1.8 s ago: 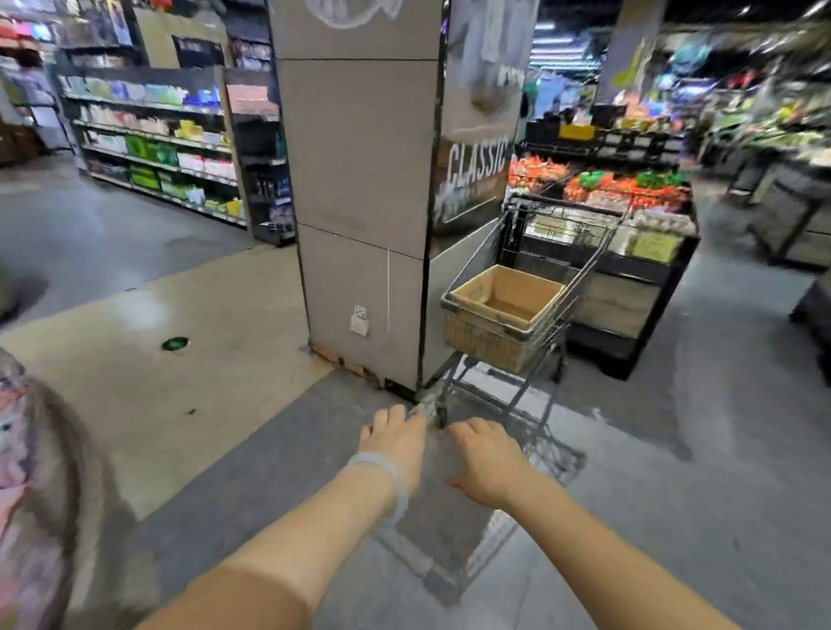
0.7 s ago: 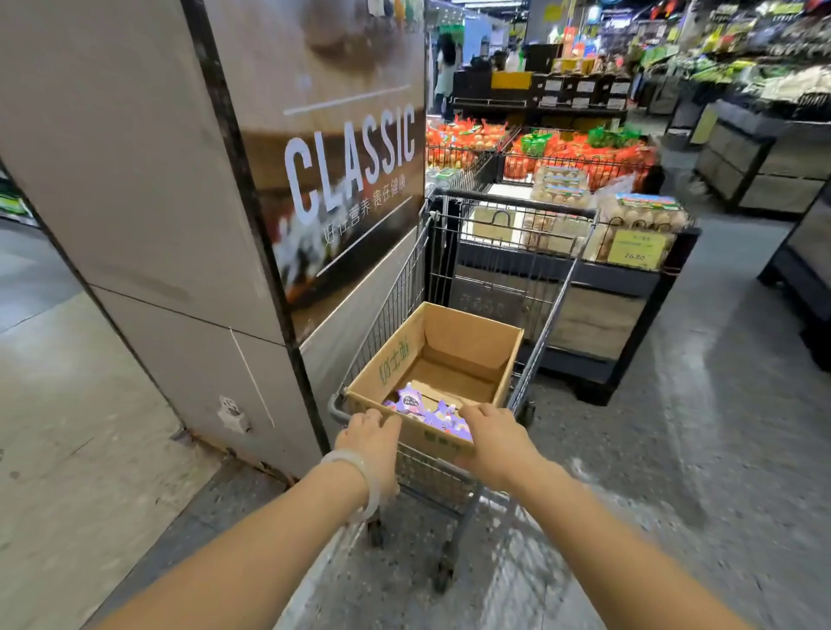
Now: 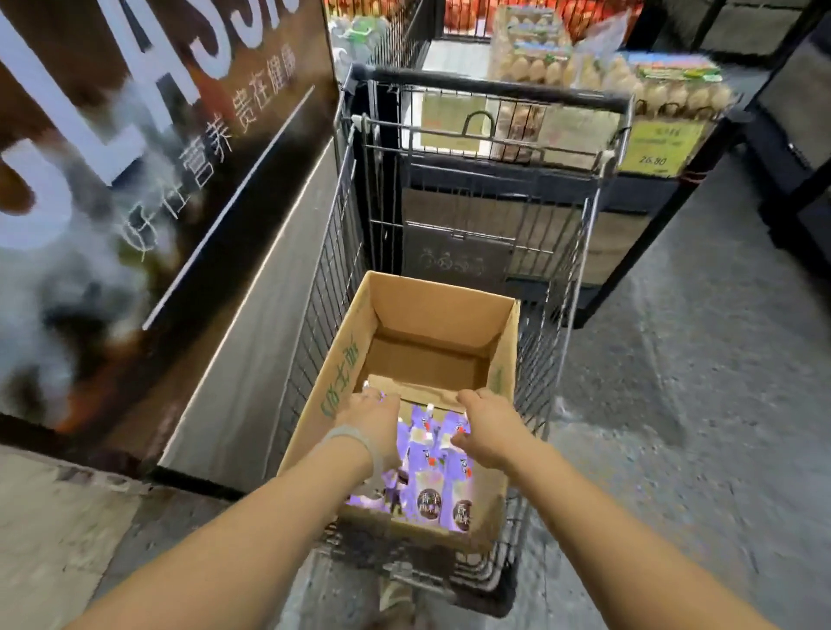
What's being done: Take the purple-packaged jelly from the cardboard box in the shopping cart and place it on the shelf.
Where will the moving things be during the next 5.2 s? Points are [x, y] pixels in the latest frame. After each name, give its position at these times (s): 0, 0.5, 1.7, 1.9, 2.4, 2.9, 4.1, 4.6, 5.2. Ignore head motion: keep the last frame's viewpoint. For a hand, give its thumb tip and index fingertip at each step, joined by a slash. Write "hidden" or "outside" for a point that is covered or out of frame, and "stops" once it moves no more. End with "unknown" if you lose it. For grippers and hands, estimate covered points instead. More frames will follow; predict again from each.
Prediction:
purple jelly pouch: [425, 483] [425, 483] [410, 448] [406, 450] [386, 389] [369, 371] hidden hidden hidden
left hand: [401, 455]/[390, 405] [425, 480]/[406, 472] [412, 461]/[390, 450] [408, 466]/[390, 456] [394, 406]/[386, 391] [379, 400]/[381, 366] unknown
right hand: [449, 434]/[457, 395] [434, 463]/[460, 468] [422, 467]/[455, 465] [422, 463]/[453, 453] [424, 381]/[437, 385] [422, 374]/[413, 357] unknown

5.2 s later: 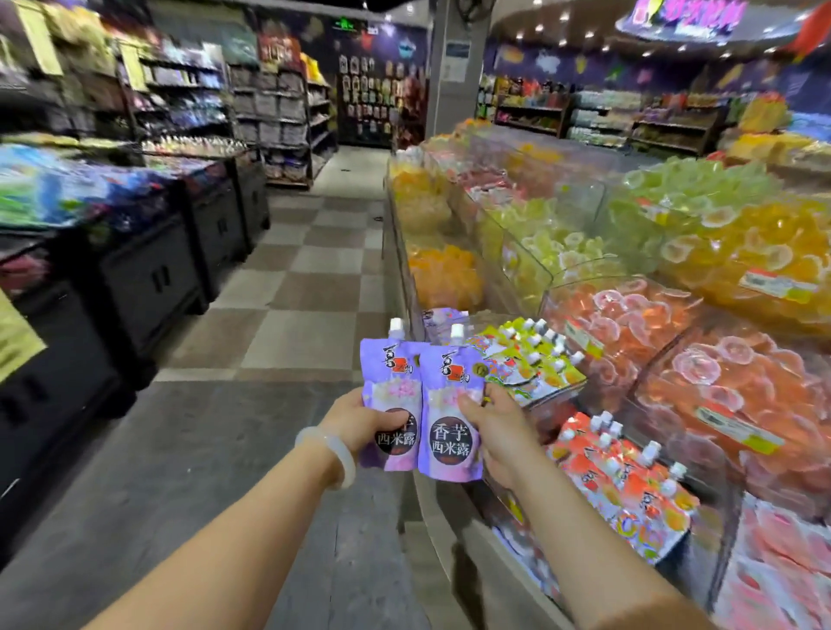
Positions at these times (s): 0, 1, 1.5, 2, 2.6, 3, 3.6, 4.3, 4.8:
purple jelly pouch: [392, 403] [415, 245] [454, 264] [473, 290] [476, 294] [475, 289] [450, 258] stops
left hand: [408, 418]/[407, 397] [418, 256]/[421, 247] [459, 281]/[460, 271] [474, 305]/[480, 306] [477, 303]/[479, 304] [467, 304]/[472, 299] [464, 296]/[495, 281] [296, 545]/[327, 600] unknown
right hand: [453, 396]/[454, 391] [444, 254]/[446, 254] [476, 292]/[476, 294] [486, 306]/[488, 307] [492, 316]/[487, 316] [478, 317]/[495, 327] [469, 293]/[494, 288] [223, 626]/outside unknown

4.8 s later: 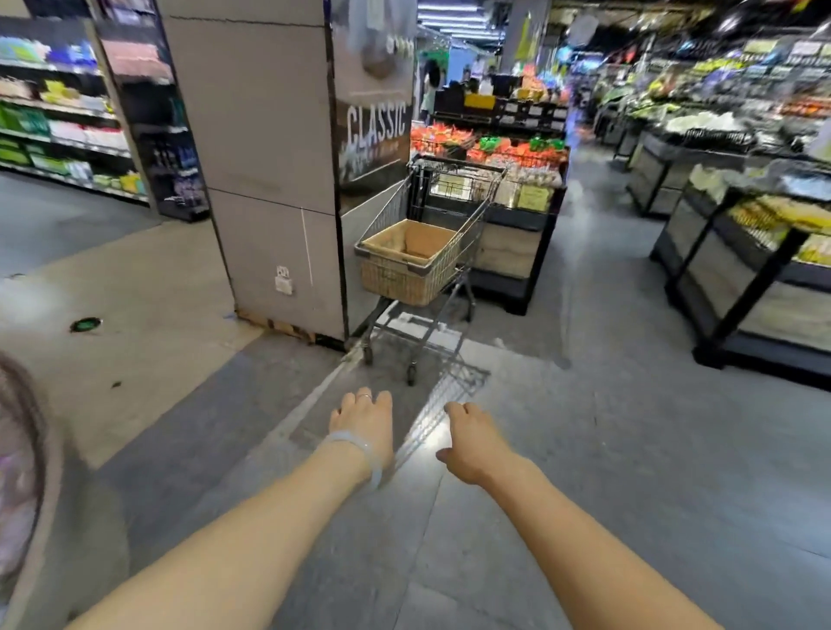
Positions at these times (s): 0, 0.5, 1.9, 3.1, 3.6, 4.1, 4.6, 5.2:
left hand: [374, 439]/[382, 401] [403, 315]/[403, 299] [397, 225]/[391, 219] [399, 274]/[390, 274] [398, 274]/[393, 277] [404, 248]/[403, 248] [406, 209]/[405, 207] [362, 195]/[359, 190]
right hand: [438, 450]/[449, 410] [455, 320]/[455, 304] [414, 230]/[419, 227] [409, 289]/[416, 310] [408, 280]/[418, 290] [415, 249]/[415, 252] [417, 209]/[417, 210] [374, 188]/[371, 185]

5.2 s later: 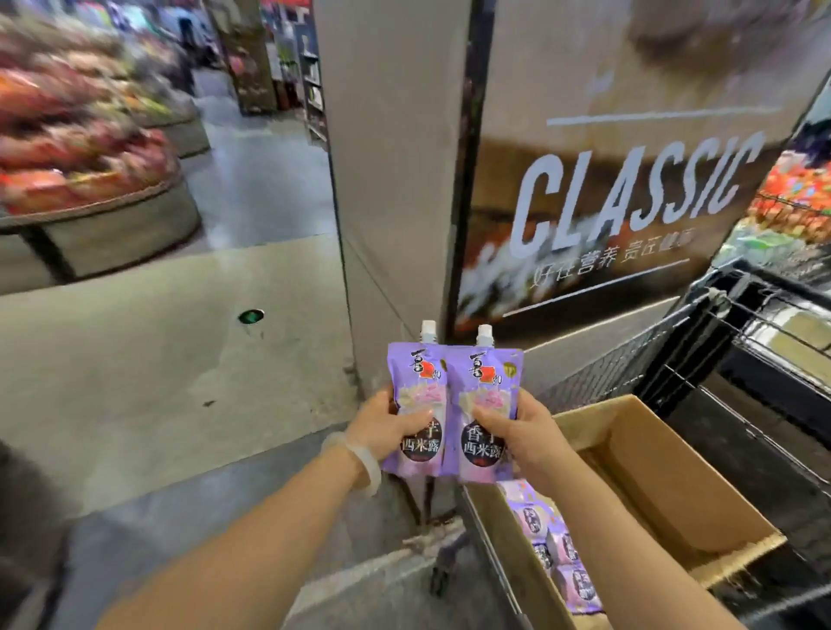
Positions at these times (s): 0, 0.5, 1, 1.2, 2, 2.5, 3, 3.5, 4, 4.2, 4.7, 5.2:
left hand: [425, 423]/[424, 402] outside unknown
right hand: [472, 413]/[473, 396] outside unknown

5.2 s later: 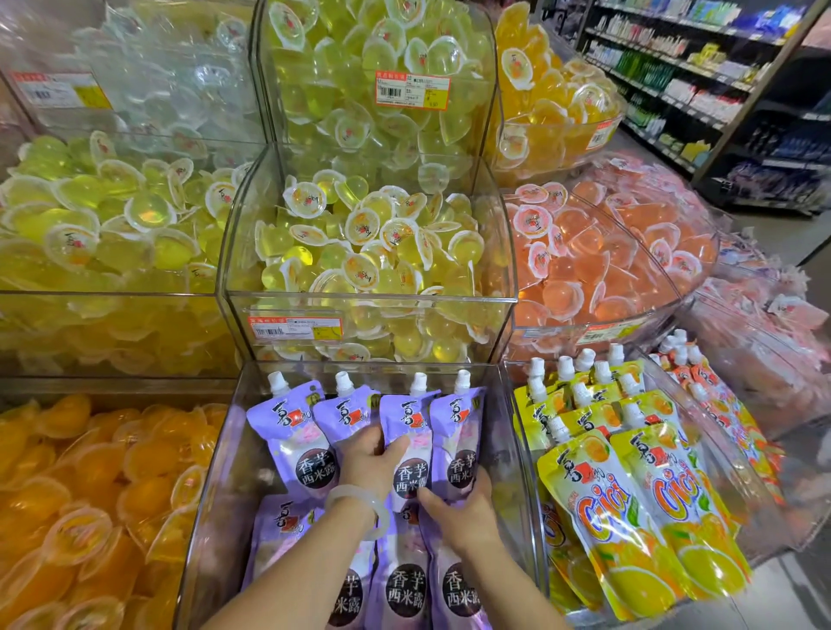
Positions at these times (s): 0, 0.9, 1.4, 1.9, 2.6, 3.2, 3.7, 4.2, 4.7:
left hand: [403, 439]/[404, 444] [371, 451]/[347, 474] [331, 441]/[323, 445] [383, 481]/[376, 430] [716, 571]/[712, 450] outside outside outside outside
right hand: [410, 496]/[461, 471] [385, 514]/[391, 491] [362, 491]/[386, 482] [388, 508]/[412, 463] [742, 605]/[734, 529] outside outside outside outside

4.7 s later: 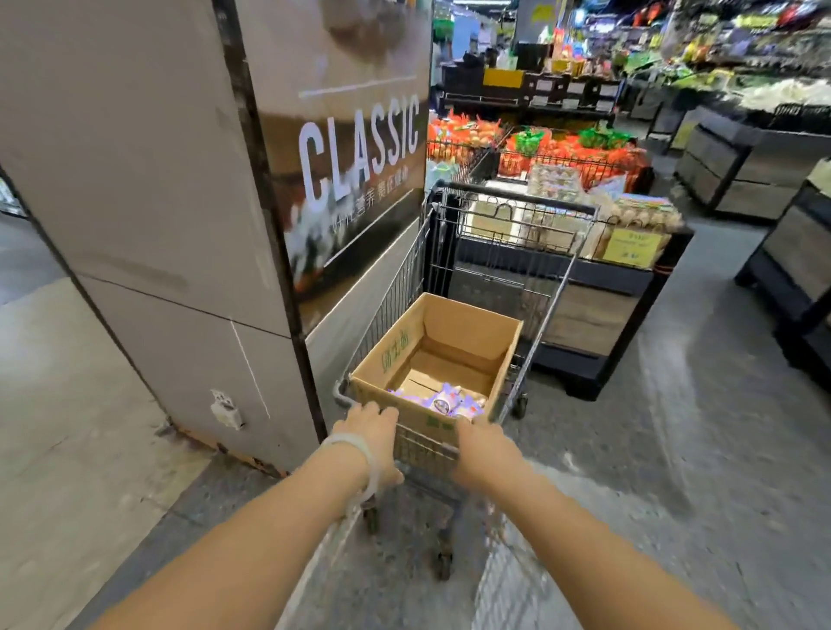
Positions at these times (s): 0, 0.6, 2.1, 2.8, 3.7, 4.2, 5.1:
left hand: [406, 471]/[391, 414] [416, 368]/[411, 351] [435, 359]/[438, 349] [431, 275]/[426, 262] outside unknown
right hand: [460, 461]/[461, 431] [446, 375]/[448, 368] [452, 363]/[459, 358] [453, 262]/[448, 257] outside unknown

